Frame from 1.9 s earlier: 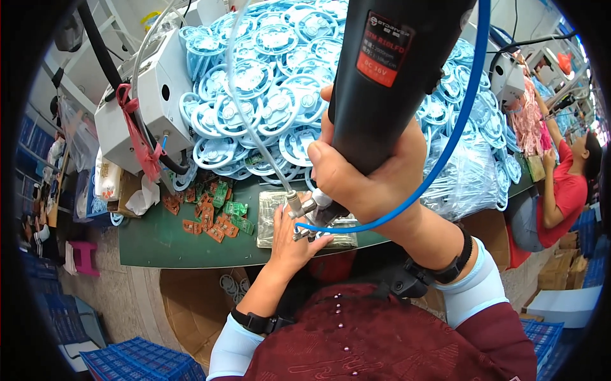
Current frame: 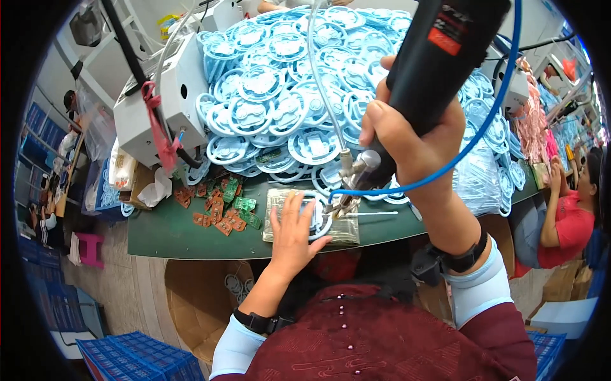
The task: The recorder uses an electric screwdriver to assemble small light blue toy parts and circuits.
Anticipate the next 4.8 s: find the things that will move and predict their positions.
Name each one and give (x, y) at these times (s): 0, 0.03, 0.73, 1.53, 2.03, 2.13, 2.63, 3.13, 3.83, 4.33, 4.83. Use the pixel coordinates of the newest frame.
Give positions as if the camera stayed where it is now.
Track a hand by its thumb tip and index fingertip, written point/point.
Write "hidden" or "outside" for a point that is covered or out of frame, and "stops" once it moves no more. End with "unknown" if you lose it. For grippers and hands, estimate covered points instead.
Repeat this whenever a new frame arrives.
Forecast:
black electric screwdriver: (425, 81) (426, 76) (386, 97) (421, 64) stops
light blue toy wheel with rod: (310, 215) (310, 214) (310, 211) (290, 225) (207, 269) (201, 278) hidden hidden hidden hidden hidden
light blue toy wheel base: (331, 177) (331, 177) (331, 177) (331, 177) (331, 177) (334, 177) (328, 199) (321, 205) (327, 207) stops
small brown circuit board: hidden hidden hidden hidden hidden hidden hidden (260, 217) (288, 226) (293, 223) (304, 223)
left hand: (328, 236)/(309, 200) (330, 235)/(316, 200) (333, 233)/(337, 222) (291, 250)/(284, 214) (215, 276)/(203, 270) (199, 284)/(205, 279) (209, 279)/(199, 274) (254, 223)/(257, 215) (285, 231)/(284, 220) (290, 224)/(288, 216) (300, 223)/(299, 213)
right hand: (364, 109)/(373, 65) (372, 105)/(382, 63) (337, 136)/(354, 104) (401, 92)/(414, 73) (360, 206)/(348, 181) (357, 200)/(341, 177) (340, 223)/(332, 204) (342, 238)/(336, 213) (335, 208)/(334, 201) (355, 226)/(348, 213) (349, 238)/(337, 224)

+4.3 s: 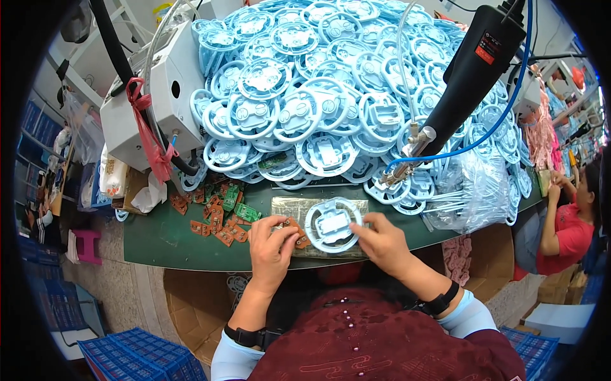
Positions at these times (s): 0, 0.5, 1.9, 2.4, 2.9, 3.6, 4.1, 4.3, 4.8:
small brown circuit board: (299, 235) (310, 236) (320, 234) (319, 234) (322, 232) stops
thin light blue rod: (327, 186) (327, 186) (327, 186) (327, 186) (327, 186) hidden hidden hidden (376, 232)
left hand: (295, 236)/(293, 229) (306, 235)/(305, 226) (314, 234)/(318, 229) (313, 234)/(317, 228) (317, 232)/(322, 226) (319, 232)/(324, 223) (317, 238)/(320, 223) (329, 249)/(324, 225) (335, 258)/(324, 227)
right hand: (363, 236)/(356, 223) (357, 250)/(345, 236) (347, 251)/(336, 238) (345, 249)/(332, 240) (347, 249)/(336, 239) (330, 191)/(327, 184) (331, 185)/(329, 183) (338, 187)/(336, 185) (396, 240)/(394, 234)

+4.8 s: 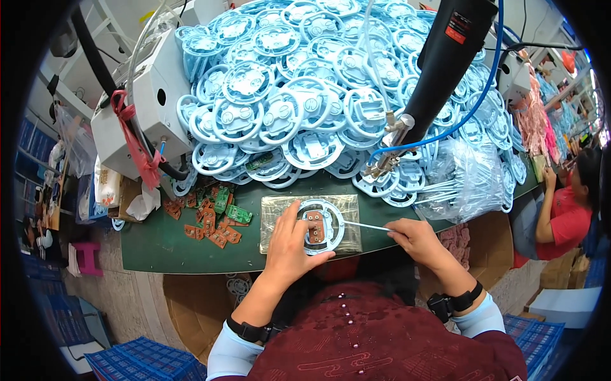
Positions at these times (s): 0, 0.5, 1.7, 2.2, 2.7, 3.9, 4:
black electric screwdriver: (440, 67) (440, 67) (440, 67) (437, 63) (411, 72) (396, 99) (394, 99)
left hand: (329, 254)/(315, 224) (327, 252)/(309, 224) (328, 254)/(314, 223) (327, 253)/(313, 223) (332, 230)/(314, 220) stops
right hand: (389, 233)/(387, 227) (384, 232)/(379, 226) (373, 227)/(367, 219) (411, 103)/(403, 72) (357, 98)/(358, 47) (337, 135)/(341, 81) (336, 137)/(339, 84)

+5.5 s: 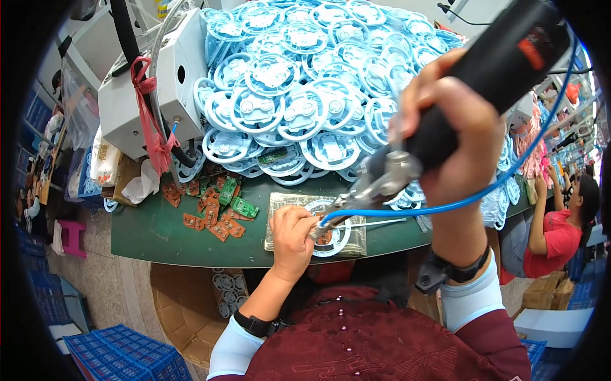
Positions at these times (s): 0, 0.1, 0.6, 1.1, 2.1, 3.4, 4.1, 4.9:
black electric screwdriver: (468, 103) (479, 103) (415, 81) (413, 82) (441, 111) (464, 133) (449, 136) (471, 86)
light blue toy wheel base: (324, 229) (317, 225) (327, 230) (327, 231) (328, 219) (332, 219) (331, 218) (290, 223)
small brown circuit board: (324, 233) (315, 226) (324, 230) (324, 230) (326, 217) (331, 218) (330, 216) hidden
thin light blue rod: (378, 223) (374, 220) (377, 219) (377, 218) hidden hidden hidden (336, 207)
left hand: (321, 225)/(317, 217) (311, 219)/(308, 215) (319, 254)/(319, 233) (320, 254)/(319, 233) (328, 248)/(326, 231) (337, 250)/(326, 226) (333, 248)/(326, 226) (272, 226)/(280, 218)
right hand: (440, 83)/(427, 53) (473, 72)/(448, 33) (349, 103)/(362, 66) (343, 108)/(359, 76) (378, 147)/(388, 96) (401, 161)/(414, 102) (383, 183)/(401, 136) (492, 112)/(503, 98)

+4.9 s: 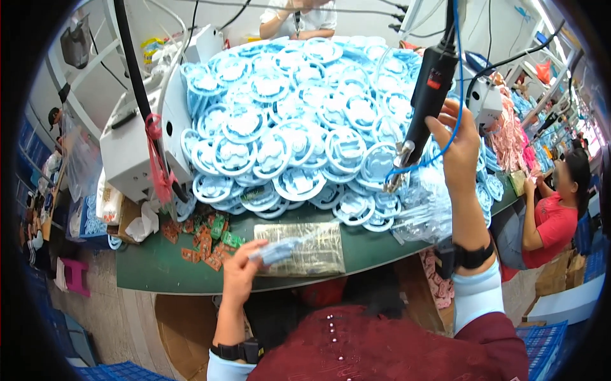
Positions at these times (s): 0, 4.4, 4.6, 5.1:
light blue toy wheel base: (274, 252) (280, 256) (280, 256) (289, 257)
thin light blue rod: (313, 234) (347, 236) stops
light blue toy wheel cover: hidden (291, 248) (306, 243) (296, 250)
left hand: (259, 256)/(265, 249) outside/(96, 354) (257, 266)/(253, 256) (280, 255)/(281, 244)
right hand: (437, 121)/(448, 105) (380, 287)/(379, 241) (312, 272)/(311, 219) (311, 273)/(292, 225)

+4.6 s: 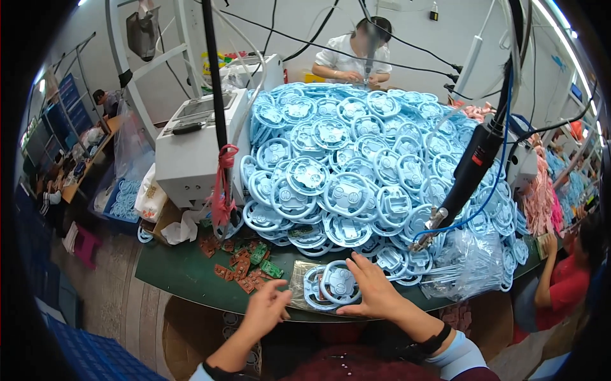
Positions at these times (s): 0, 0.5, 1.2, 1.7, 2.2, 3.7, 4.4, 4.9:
light blue toy wheel base: (322, 289) (322, 292) (322, 291) (321, 291) (322, 291) (305, 282) stops
light blue toy wheel cover: (342, 282) (330, 286) (330, 286) (328, 286) (330, 285) (337, 288) (335, 305) (331, 289)
left hand: (289, 294)/(286, 284) (311, 288)/(313, 277) (313, 291)/(320, 277) (313, 292)/(320, 278) (313, 293)/(320, 278) (325, 278)/(331, 265) (324, 297)/(333, 285) (306, 272)/(296, 254)
right hand: (340, 309)/(350, 260) (337, 310)/(330, 263) (338, 312)/(327, 264) (338, 312)/(327, 265) (339, 311)/(327, 265) (361, 288)/(329, 278) (363, 309)/(324, 292) (349, 319)/(331, 269)

